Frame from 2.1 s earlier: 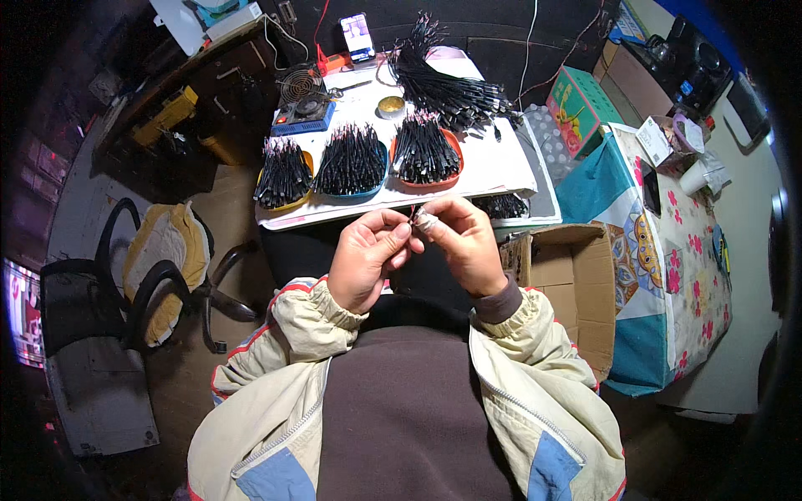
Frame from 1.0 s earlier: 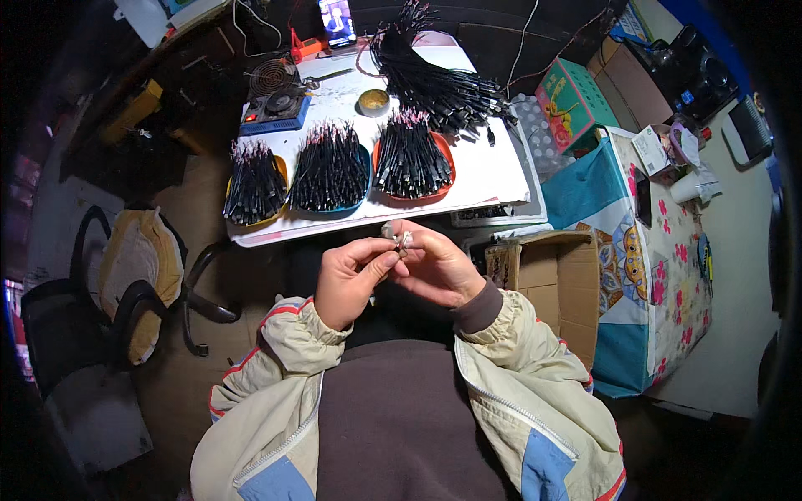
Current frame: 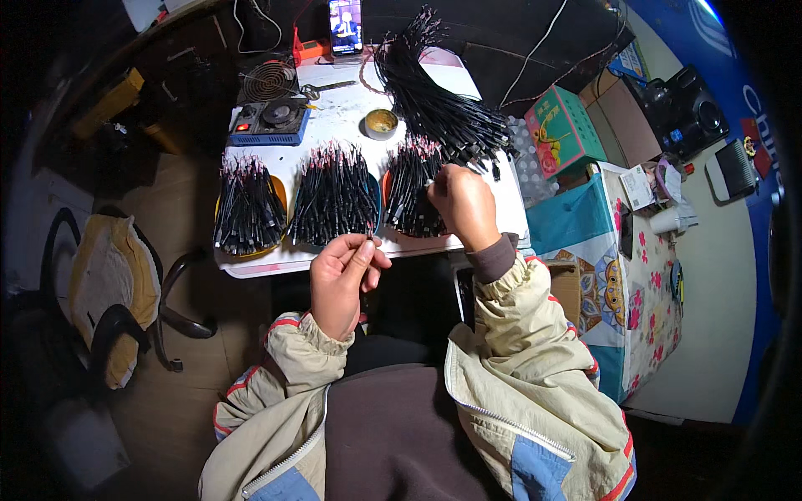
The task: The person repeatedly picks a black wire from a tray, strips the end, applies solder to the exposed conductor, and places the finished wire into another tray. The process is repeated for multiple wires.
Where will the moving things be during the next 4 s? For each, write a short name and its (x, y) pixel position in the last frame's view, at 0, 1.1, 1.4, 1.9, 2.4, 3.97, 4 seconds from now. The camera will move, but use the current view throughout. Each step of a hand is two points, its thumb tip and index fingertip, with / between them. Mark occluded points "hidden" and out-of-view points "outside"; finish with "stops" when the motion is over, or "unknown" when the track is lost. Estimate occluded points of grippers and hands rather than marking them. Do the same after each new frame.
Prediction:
bunch of black wires: (370, 239) (404, 263) (407, 268) (395, 258) (377, 247) stops
left hand: (369, 244)/(378, 243) (403, 270)/(410, 262) (401, 272)/(411, 265) (391, 264)/(402, 267) (375, 253)/(382, 259) stops
right hand: (433, 185)/(444, 184) (424, 264)/(428, 253) (430, 265)/(418, 257) (406, 247)/(401, 254) (440, 90)/(442, 84) (458, 137)/(450, 126) (460, 116)/(454, 106)

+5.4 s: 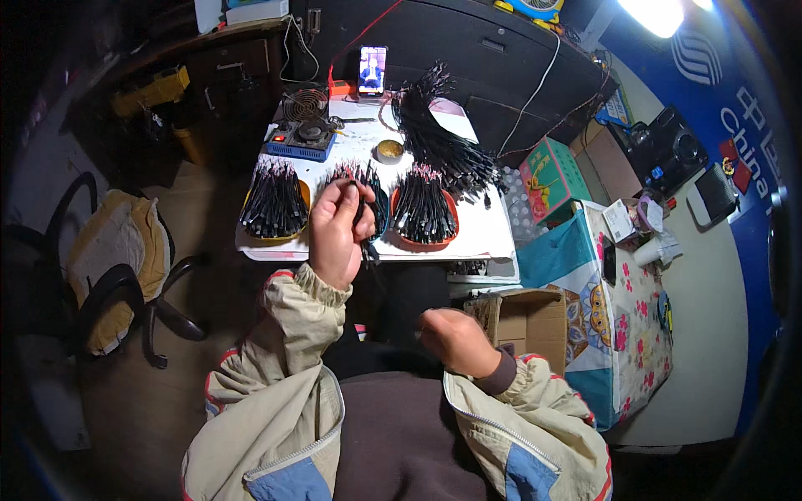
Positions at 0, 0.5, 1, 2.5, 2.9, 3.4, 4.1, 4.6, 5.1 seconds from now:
bunch of black wires: (361, 219) (386, 250) (390, 179) (404, 255) (406, 270) (411, 278) (402, 274) (394, 287) (405, 295)
left hand: (351, 187)/(360, 190) (382, 244)/(392, 249) (380, 180)/(390, 164) (400, 257)/(407, 249) (401, 272)/(412, 272) (403, 282)/(413, 276) (395, 279)/(402, 279) (389, 291)/(394, 295) (401, 296)/(405, 302)
right hand: (420, 335)/(424, 326) (419, 222)/(411, 208) (414, 187)/(431, 181) (423, 254)/(417, 243) (425, 256)/(413, 247) (421, 264)/(402, 255) (429, 244)/(415, 256) (445, 245)/(440, 246) (424, 300)/(422, 284)

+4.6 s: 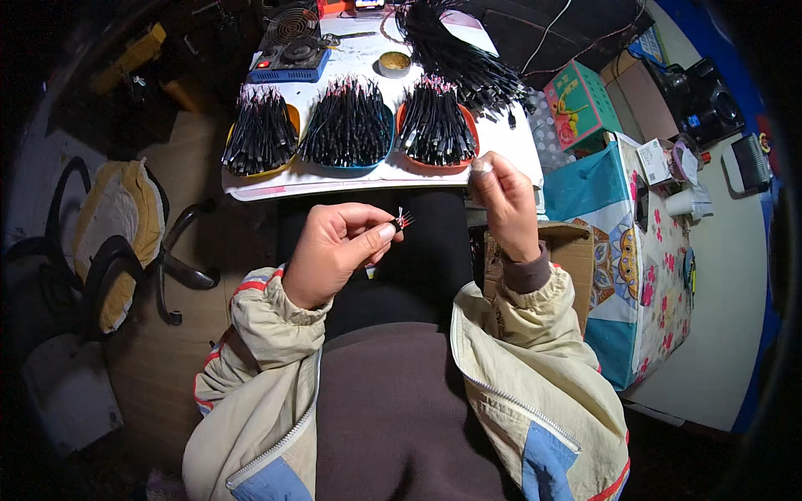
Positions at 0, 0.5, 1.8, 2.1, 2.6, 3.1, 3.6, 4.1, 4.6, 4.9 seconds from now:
bunch of black wires: (399, 224) (412, 234) (416, 241) (400, 249) (402, 252) (404, 254) (417, 249) (407, 252) (406, 252) (414, 258)
left hand: (392, 229)/(399, 234) (406, 237)/(412, 243) (410, 250)/(413, 237) (391, 253)/(402, 252) (393, 250)/(402, 247) (395, 256)/(405, 253) (403, 253)/(410, 244) (400, 255)/(407, 248) (392, 251)/(406, 242) (403, 256)/(419, 251)
right hand: (463, 170)/(457, 171) (437, 240)/(433, 221) (436, 243)/(437, 226) (420, 248)/(418, 207) (424, 256)/(422, 236) (449, 227)/(441, 202) (432, 244)/(424, 248) (431, 260)/(430, 242) (431, 254)/(432, 235) (430, 257)/(433, 245)

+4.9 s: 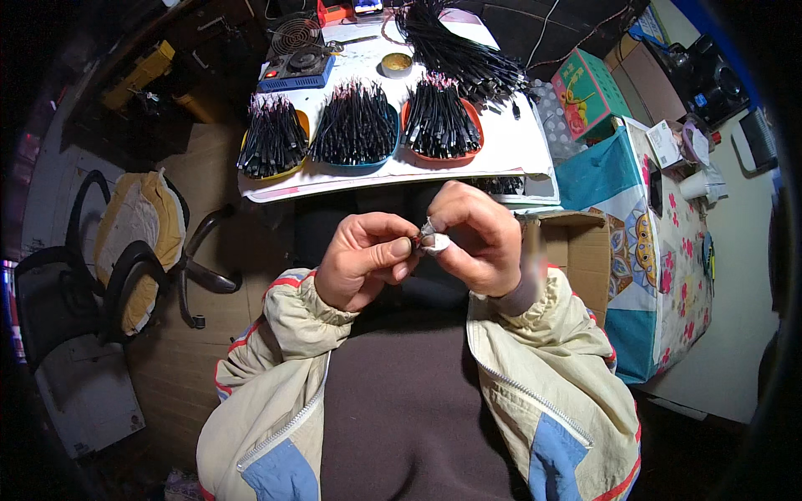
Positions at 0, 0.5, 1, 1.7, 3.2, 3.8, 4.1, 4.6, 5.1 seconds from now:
bunch of black wires: (416, 243) (409, 183) (388, 56) hidden (292, 71) (292, 71) (293, 71) (298, 60) (344, 100)
left hand: (405, 241)/(421, 237) (401, 188)/(403, 171) (383, 58)/(384, 53) (393, 75)/(394, 73) (290, 71)/(290, 69) (289, 72)/(290, 69) (291, 71)/(291, 69) (293, 61)/(291, 57) (346, 109)/(338, 100)
right hand: (431, 241)/(432, 229) (442, 175)/(425, 171) (431, 203)/(423, 207) (439, 201)/(429, 197) (424, 212)/(417, 211) (424, 211)/(418, 213) (423, 212)/(417, 213) (426, 218)/(420, 217) (359, 188)/(356, 131)

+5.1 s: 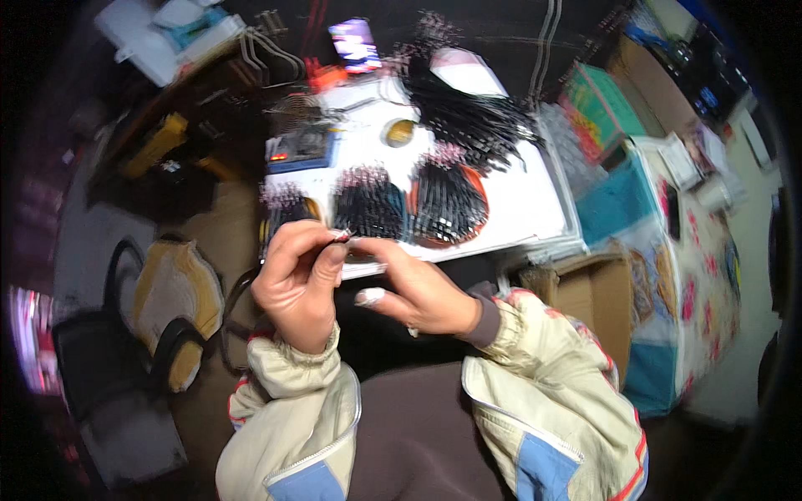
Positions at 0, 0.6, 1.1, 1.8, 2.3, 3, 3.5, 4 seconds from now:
bunch of black wires: (338, 238) (701, 304) hidden hidden hidden hidden hidden hidden
bunch of black wires: hidden hidden hidden hidden (274, 197) (317, 259) (365, 270) (386, 280)
left hand: (341, 248)/(333, 239) (390, 281)/(397, 272) (317, 259)/(319, 249) (301, 207)/(288, 212) (268, 190)/(271, 193) (305, 236)/(319, 236) (353, 258)/(370, 251) (379, 283)/(391, 281)
right hand: (369, 299)/(360, 244) (673, 336)/(664, 335) (552, 292)/(555, 293) (557, 251)/(565, 258) (403, 217)/(418, 218) (362, 218)/(371, 214) (380, 291)/(385, 279) (398, 284)/(398, 273)

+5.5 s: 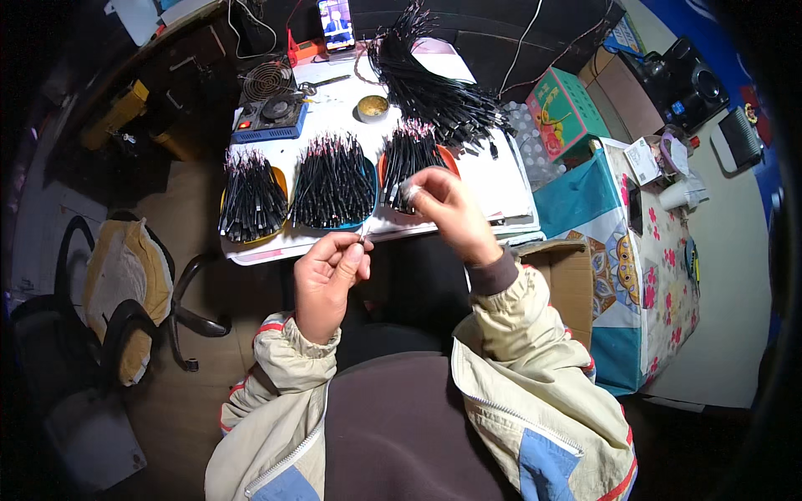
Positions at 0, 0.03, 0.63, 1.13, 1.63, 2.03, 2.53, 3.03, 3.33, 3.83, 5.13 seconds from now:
bunch of black wires: (361, 239) (361, 238) (355, 235) (354, 236) (359, 215) (374, 230) (387, 239) (393, 255) (389, 250) (355, 228) (323, 217)
left hand: (361, 250)/(370, 244) (357, 247)/(367, 243) (352, 242)/(361, 239) (352, 244)/(361, 242) (352, 214)/(368, 208) (364, 228)/(378, 217) (384, 246)/(392, 237) (386, 257)/(400, 259) (386, 259)/(399, 257) (350, 232)/(363, 236) (316, 223)/(330, 226)
right hand: (411, 195)/(407, 191) (420, 180)/(418, 177) (402, 156)/(417, 150) (416, 149)/(423, 152) (387, 226)/(389, 229) (383, 249)/(388, 242) (405, 241)/(403, 233) (410, 245)/(399, 238) (400, 232)/(388, 231) (388, 53)/(386, 27) (436, 84)/(444, 77)

